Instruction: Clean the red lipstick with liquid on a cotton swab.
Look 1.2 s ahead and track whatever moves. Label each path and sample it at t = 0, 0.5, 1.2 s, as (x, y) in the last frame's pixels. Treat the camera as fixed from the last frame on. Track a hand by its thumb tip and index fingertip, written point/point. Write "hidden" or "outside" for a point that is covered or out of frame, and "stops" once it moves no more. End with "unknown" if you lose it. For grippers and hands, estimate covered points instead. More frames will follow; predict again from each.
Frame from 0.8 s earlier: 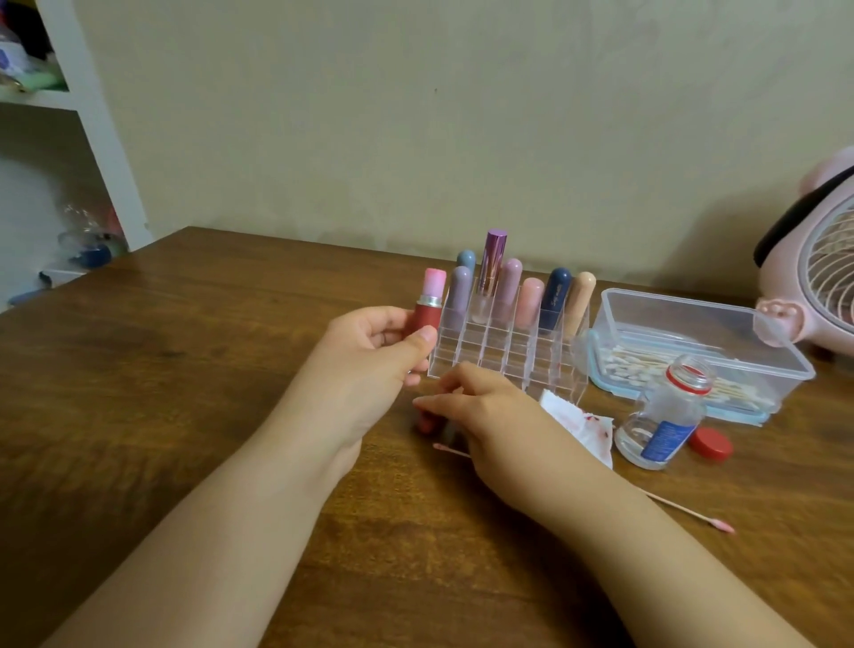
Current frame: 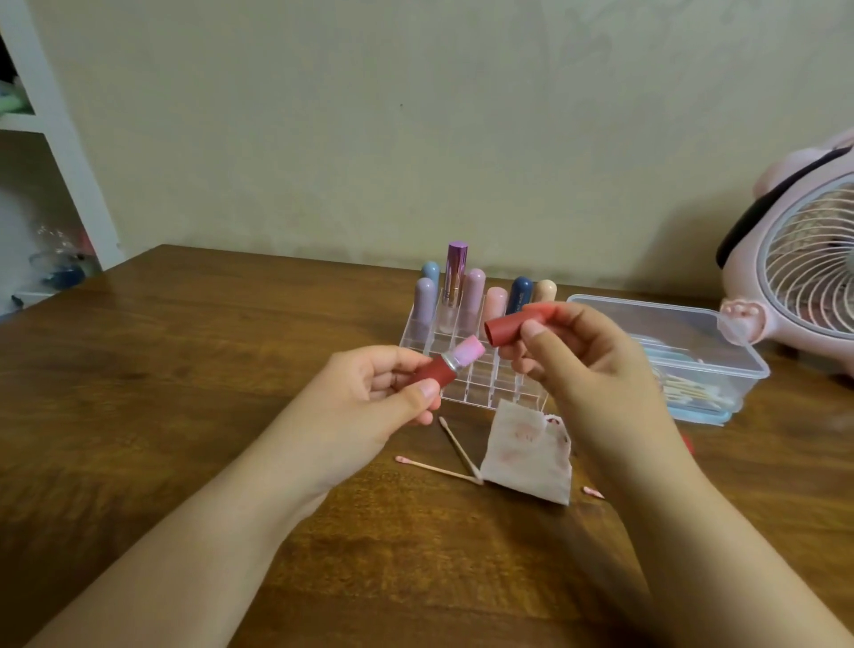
red lipstick tube with pink tip: (440, 369) (435, 382) (456, 292)
red lipstick cap: (515, 325) (475, 362) (485, 265)
left hand: (438, 384)/(449, 365) (443, 388)/(451, 376) (417, 299)/(414, 294)
right hand: (523, 322)/(510, 316) (481, 358)/(479, 351) (491, 255)/(493, 243)

